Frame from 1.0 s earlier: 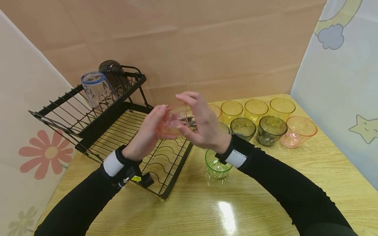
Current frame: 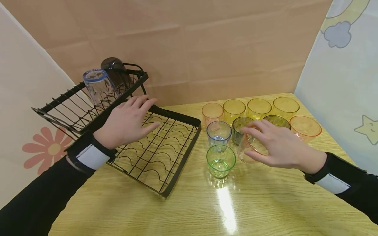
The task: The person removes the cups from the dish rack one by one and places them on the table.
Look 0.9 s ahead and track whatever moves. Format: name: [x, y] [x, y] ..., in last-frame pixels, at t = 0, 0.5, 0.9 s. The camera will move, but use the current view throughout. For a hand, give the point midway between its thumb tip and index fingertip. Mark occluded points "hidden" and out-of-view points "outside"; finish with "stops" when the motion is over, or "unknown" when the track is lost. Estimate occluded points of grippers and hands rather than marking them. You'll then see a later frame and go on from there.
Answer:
clear pink plastic cup: [252, 147] [256, 154] [256, 157]
left hand: [160, 112] [141, 87] [107, 62]
right hand: [245, 142] [248, 152] [248, 153]

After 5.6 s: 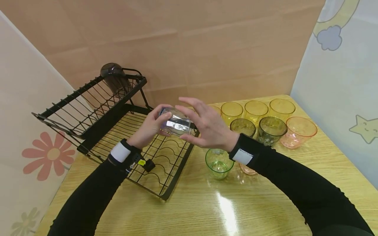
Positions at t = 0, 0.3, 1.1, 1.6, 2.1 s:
clear blue plastic cup: [177, 123] [182, 130] [204, 129] [244, 129] [278, 134]
left hand: [175, 110] [182, 119] [189, 130] [176, 127] [171, 113]
right hand: [180, 122] [178, 126] [199, 125] [239, 124] [272, 129]

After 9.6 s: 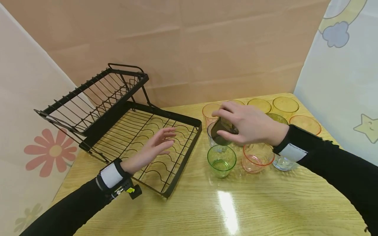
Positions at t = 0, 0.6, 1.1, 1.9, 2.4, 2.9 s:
dark smoky plastic cup: [223, 130] [276, 123] [325, 134] [316, 156] [315, 154] [313, 154]
left hand: [176, 135] [166, 139] [157, 139] [150, 142] [139, 144] [156, 141]
right hand: [218, 124] [276, 112] [333, 116] [319, 143] [319, 138] unknown

